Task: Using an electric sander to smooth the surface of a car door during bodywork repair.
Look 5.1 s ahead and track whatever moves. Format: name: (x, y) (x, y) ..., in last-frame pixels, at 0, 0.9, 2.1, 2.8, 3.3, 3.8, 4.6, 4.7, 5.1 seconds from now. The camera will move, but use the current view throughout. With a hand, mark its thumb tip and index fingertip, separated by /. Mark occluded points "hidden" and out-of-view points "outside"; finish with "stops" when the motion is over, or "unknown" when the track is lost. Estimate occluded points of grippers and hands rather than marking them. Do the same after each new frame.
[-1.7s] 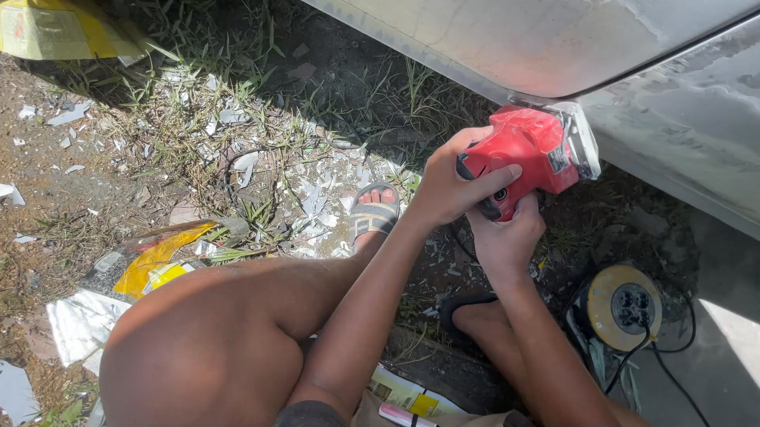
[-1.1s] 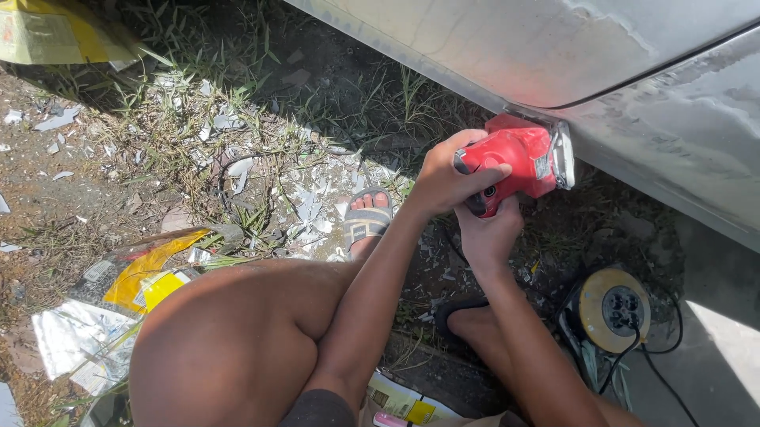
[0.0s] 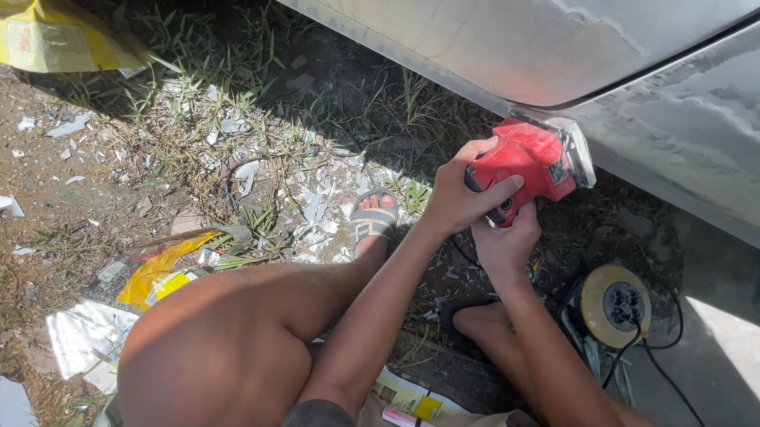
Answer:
red electric sander: (531, 164) (511, 158) (504, 158) (536, 168) (555, 167) (524, 163) (505, 161) stops
left hand: (521, 184)/(499, 144) (498, 169)/(483, 135) (490, 161)/(479, 135) (524, 180)/(500, 149) (563, 211)/(508, 152) (518, 188)/(493, 145) (481, 157)/(478, 133) stops
right hand: (474, 203)/(499, 191) (459, 201)/(479, 194) (445, 200)/(469, 197) (475, 220)/(497, 216) (490, 216)/(511, 204) (477, 205)/(498, 191) (445, 205)/(472, 184) (443, 202)/(466, 186) (443, 208)/(474, 188)

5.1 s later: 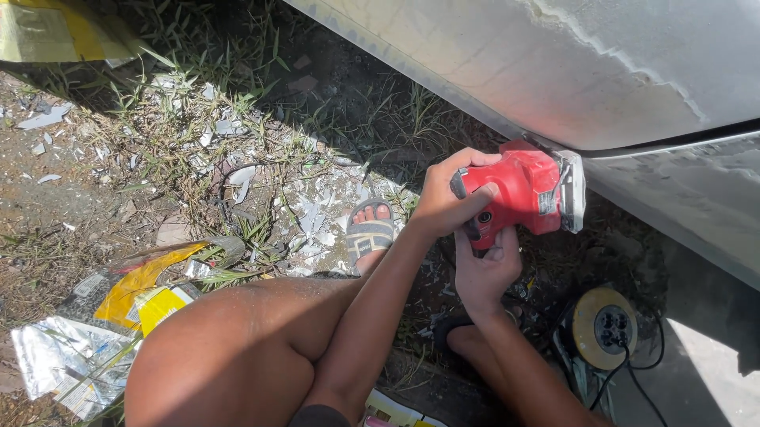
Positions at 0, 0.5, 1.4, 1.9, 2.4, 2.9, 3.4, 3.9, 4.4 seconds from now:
red electric sander: (522, 192) (518, 192) (583, 231) (582, 226) (565, 220) (591, 230) (537, 208) (539, 208) (531, 208)
left hand: (498, 188)/(497, 163) (497, 187)/(495, 164) (589, 275)/(534, 210) (590, 256)/(552, 227) (583, 250)/(558, 236) (603, 259)/(569, 237) (541, 230)/(523, 209) (534, 233)/(523, 211) (523, 230)/(514, 210)
right hand: (453, 232)/(487, 214) (457, 229)/(487, 210) (531, 242)/(545, 241) (569, 242)/(584, 237) (537, 244)/(569, 231) (569, 245)/(597, 240) (504, 241)/(534, 233) (496, 232)/(519, 239) (487, 233)/(508, 235)

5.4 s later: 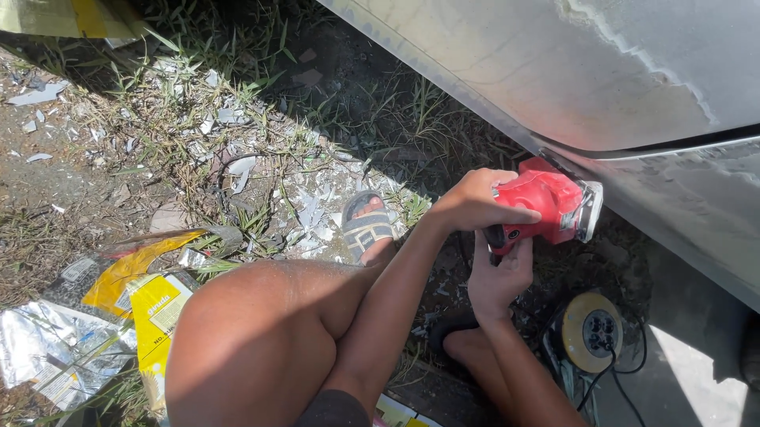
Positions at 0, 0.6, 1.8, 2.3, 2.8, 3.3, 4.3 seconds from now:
red electric sander: (546, 205) (529, 189) (507, 184) (509, 184) (524, 192) (572, 222) (616, 244)
left hand: (537, 221)/(522, 194) (520, 204)/(506, 182) (481, 113)/(468, 167) (469, 105)/(479, 162) (492, 118)/(497, 166) (574, 236)/(533, 207) (628, 269)/(593, 247)
right hand: (473, 231)/(509, 217) (462, 224)/(503, 207) (444, 214)/(465, 207) (445, 220)/(465, 212) (445, 233)/(481, 213) (514, 254)/(563, 236) (556, 271)/(638, 268)

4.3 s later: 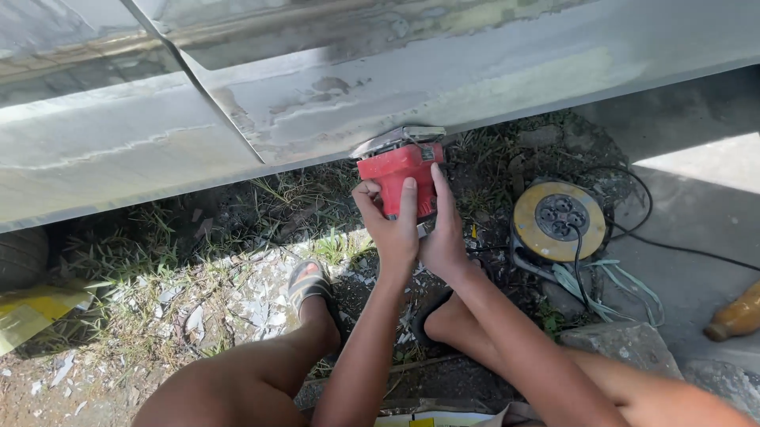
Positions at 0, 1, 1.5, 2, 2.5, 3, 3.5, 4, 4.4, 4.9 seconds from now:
red electric sander: (400, 168) (402, 140) (530, 92) (322, 129) (614, 89) (470, 121) (593, 106) (482, 112) (536, 108) (448, 126)
left hand: (413, 181)/(383, 187) (442, 199)/(410, 160) (580, 186)/(577, 125) (327, 233)/(272, 175) (631, 165)/(661, 107) (477, 229)/(463, 162) (576, 209)/(588, 139) (526, 226)/(531, 193) (550, 210)/(568, 184) (498, 234)/(509, 200)
right hand: (402, 218)/(437, 166) (394, 201)/(424, 161) (481, 159)/(554, 111) (304, 186)/(319, 144) (635, 117)/(662, 108) (440, 175)/(503, 141) (588, 136)/(633, 122) (516, 134)/(591, 122) (479, 148)/(543, 135) (459, 186)/(512, 175)

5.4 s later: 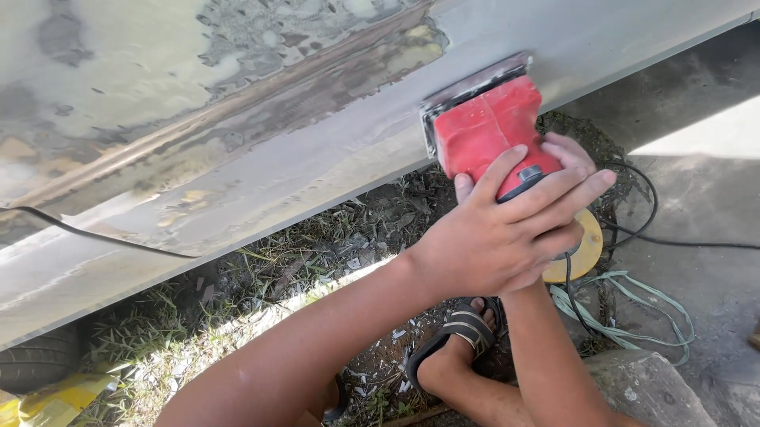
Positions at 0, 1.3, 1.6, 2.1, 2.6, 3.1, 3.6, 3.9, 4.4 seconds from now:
red electric sander: (490, 133) (501, 165) (570, 134) (452, 193) (496, 173) (471, 186) (419, 208) (389, 207) (467, 195)
left hand: (550, 245)/(562, 222) (406, 252)/(416, 198) (354, 202)/(349, 157) (337, 188)/(332, 150) (298, 199)/(293, 164) (307, 198)/(297, 168) (355, 266)/(341, 241) (377, 259)/(363, 236) (448, 244)/(434, 218)
right hand: (396, 224)/(444, 205) (489, 194)/(552, 179) (578, 156)/(637, 144) (487, 201)/(468, 183) (542, 196)/(515, 172) (515, 195)/(484, 170) (462, 214)/(438, 206) (431, 215)/(401, 209) (508, 211)/(473, 194)

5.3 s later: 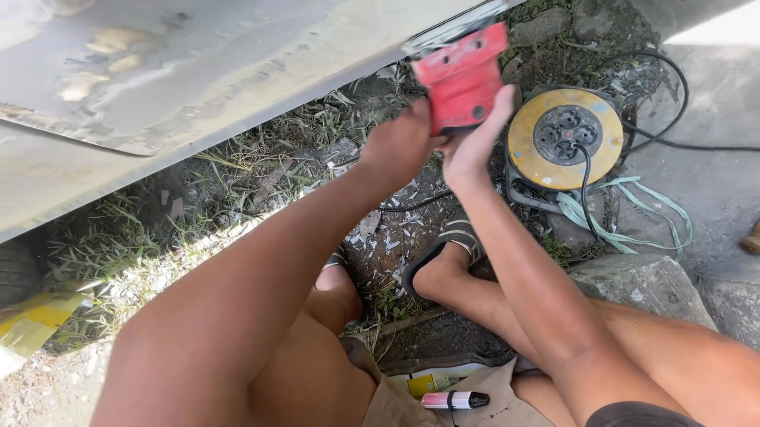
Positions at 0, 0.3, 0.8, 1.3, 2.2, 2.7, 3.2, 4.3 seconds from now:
red electric sander: (460, 71) (499, 70) (323, 122) (215, 151) (301, 128) (226, 151) (328, 111) (556, 71)
left hand: (442, 142)/(417, 115) (471, 125)/(453, 101) (319, 186)/(296, 156) (218, 214)/(193, 201) (301, 186)/(280, 167) (236, 213)/(212, 202) (332, 182)/(303, 149) (532, 131)/(513, 75)
right hand: (515, 84)/(475, 76) (556, 80)/(506, 56) (360, 146)/(313, 154) (226, 187)/(252, 177) (315, 160)/(318, 136) (227, 195)/(254, 172) (347, 140)/(360, 130) (593, 61)/(569, 45)

